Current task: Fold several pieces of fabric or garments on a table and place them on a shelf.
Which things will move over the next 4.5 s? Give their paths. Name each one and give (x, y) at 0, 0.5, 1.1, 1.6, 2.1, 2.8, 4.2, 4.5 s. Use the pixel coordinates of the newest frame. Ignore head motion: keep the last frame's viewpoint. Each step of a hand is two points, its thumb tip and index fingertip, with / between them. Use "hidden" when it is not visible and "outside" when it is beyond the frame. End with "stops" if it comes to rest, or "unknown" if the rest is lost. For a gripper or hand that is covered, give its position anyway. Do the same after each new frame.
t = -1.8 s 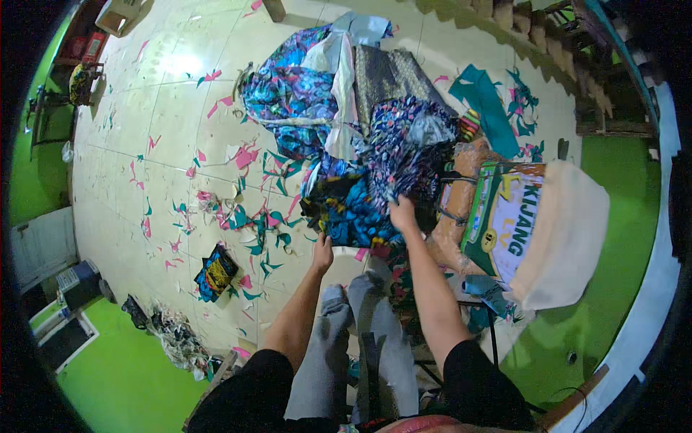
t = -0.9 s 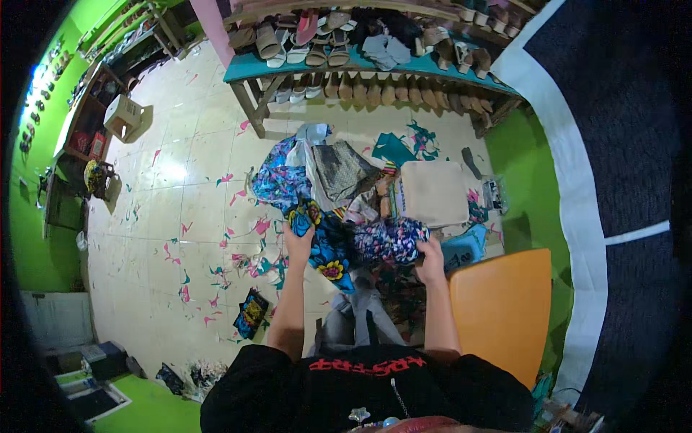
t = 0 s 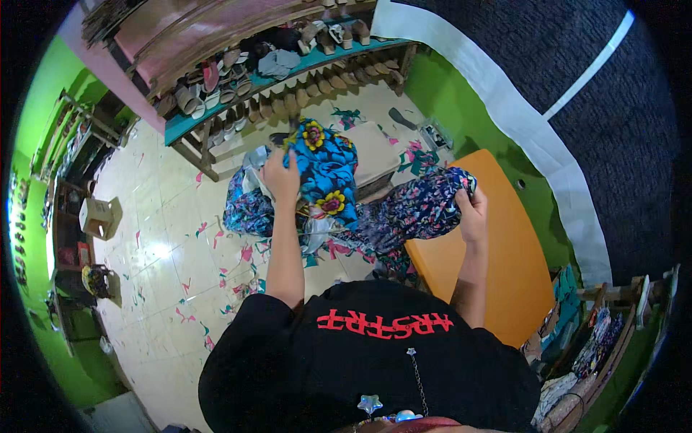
navy fabric with small floral print: (411, 212) (403, 208) (387, 226) (435, 242) (433, 284) (440, 334) (457, 335) (458, 330)
blue and black fabric with large yellow flowers: (325, 175) (276, 201) (313, 246) stops
left hand: (295, 155)/(285, 153) (305, 166)/(303, 164) (395, 202)/(404, 193) (343, 248)/(365, 236) (374, 195)/(373, 188) (431, 197)/(455, 179) (358, 173)/(370, 167) (334, 149)/(344, 139)
right hand: (459, 189)/(453, 179) (431, 184)/(430, 174) (432, 230)/(441, 225) (524, 219)/(517, 208) (543, 324)/(547, 322) (577, 364)/(586, 360) (585, 391)/(594, 383) (586, 392)/(593, 380)

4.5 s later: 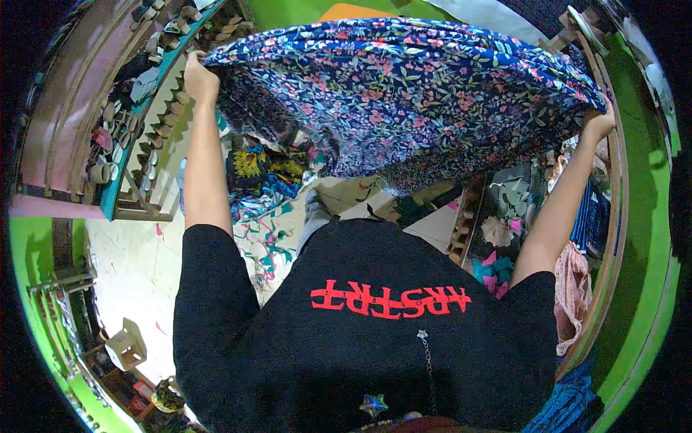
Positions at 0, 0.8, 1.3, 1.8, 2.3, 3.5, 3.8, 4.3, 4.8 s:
navy fabric with small floral print: (405, 100) (376, 111) (332, 113) (315, 86) (259, 90) (309, 132) (314, 144) (297, 115) (313, 128)
left hand: (203, 69)/(204, 55) (171, 28)/(180, 26) outside outside (143, 13)/outside (252, 115)/(243, 106) (294, 119)/(301, 107) (242, 56)/(242, 50) (255, 117)/(256, 109)
right hand: (603, 106)/(598, 91) (585, 93)/(583, 78) (415, 82)/(404, 70) (336, 152)/(342, 128) (374, 117)/(369, 98) (371, 85)/(368, 84) (344, 106)/(348, 96) (399, 100)/(392, 89) (395, 80)/(406, 79)

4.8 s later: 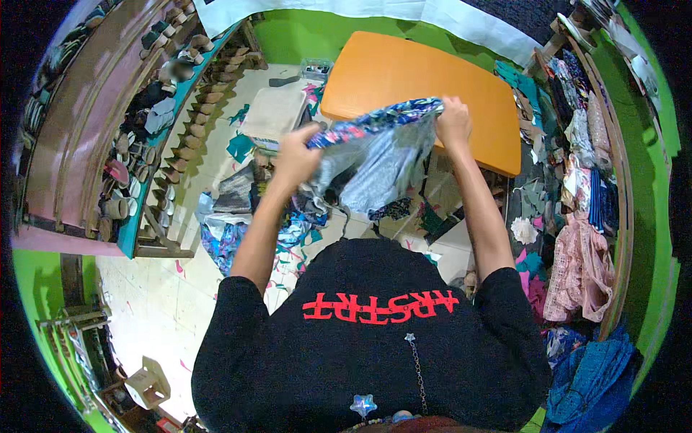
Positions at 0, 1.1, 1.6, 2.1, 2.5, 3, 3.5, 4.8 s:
navy fabric with small floral print: (373, 154) (380, 151) (374, 98) (330, 126) (347, 159) (327, 201) (279, 135) (311, 93)
left hand: (321, 145)/(320, 137) (248, 130)/(244, 122) (166, 15)/(175, 7) (167, 63)/(161, 59) (231, 138)/(242, 132) (322, 204)/(334, 207) (260, 136)/(269, 135) (283, 91)/(288, 78)
right hand: (436, 105)/(443, 104) (517, 95)/(519, 95) (550, 64)/(540, 57) (465, 101)/(462, 87) (438, 124)/(416, 126) (315, 241)/(312, 220) (345, 175)/(344, 139) (370, 171)/(380, 163)

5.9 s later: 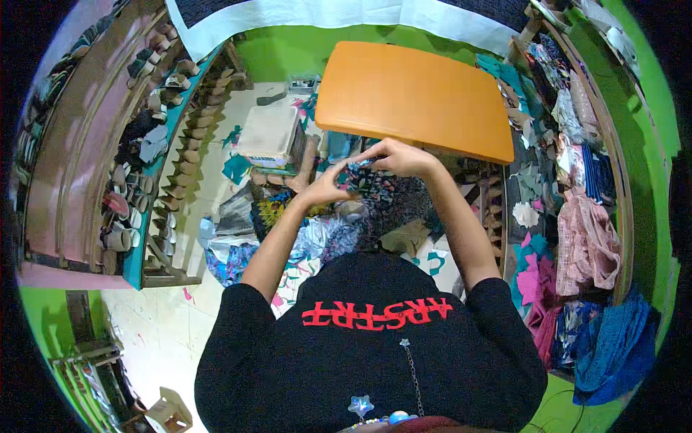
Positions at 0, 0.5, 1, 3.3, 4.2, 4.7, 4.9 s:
navy fabric with small floral print: (378, 200) (364, 198) (365, 194) (394, 209) (402, 189) (390, 217) (394, 216)
left hand: (359, 197)/(357, 163) (361, 139)/(367, 135) (286, 123)/(293, 124) (360, 177)/(358, 171) (292, 220)/(294, 217) (393, 199)/(396, 188) (383, 213)/(379, 200)
right hand: (375, 170)/(357, 162) (384, 203)/(386, 194) (453, 167)/(450, 159) (411, 170)/(397, 151) (470, 137)/(463, 134) (415, 194)/(400, 188) (429, 184)/(421, 181)

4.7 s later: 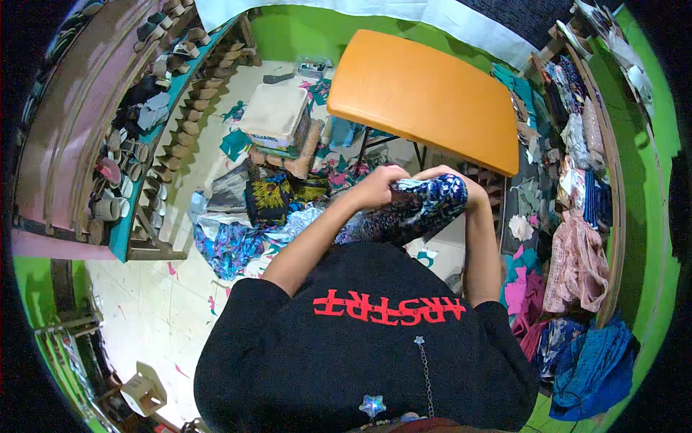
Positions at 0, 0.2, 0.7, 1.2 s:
navy fabric with small floral print: (398, 214) (402, 214) (407, 207) (344, 215)
left hand: (402, 196)/(406, 185) (390, 209)/(387, 196) (301, 236)/(304, 229) (233, 154)/(238, 148)
right hand: (429, 196)/(413, 187) (444, 187)/(435, 183) (499, 169)/(497, 163) (441, 201)/(427, 187)

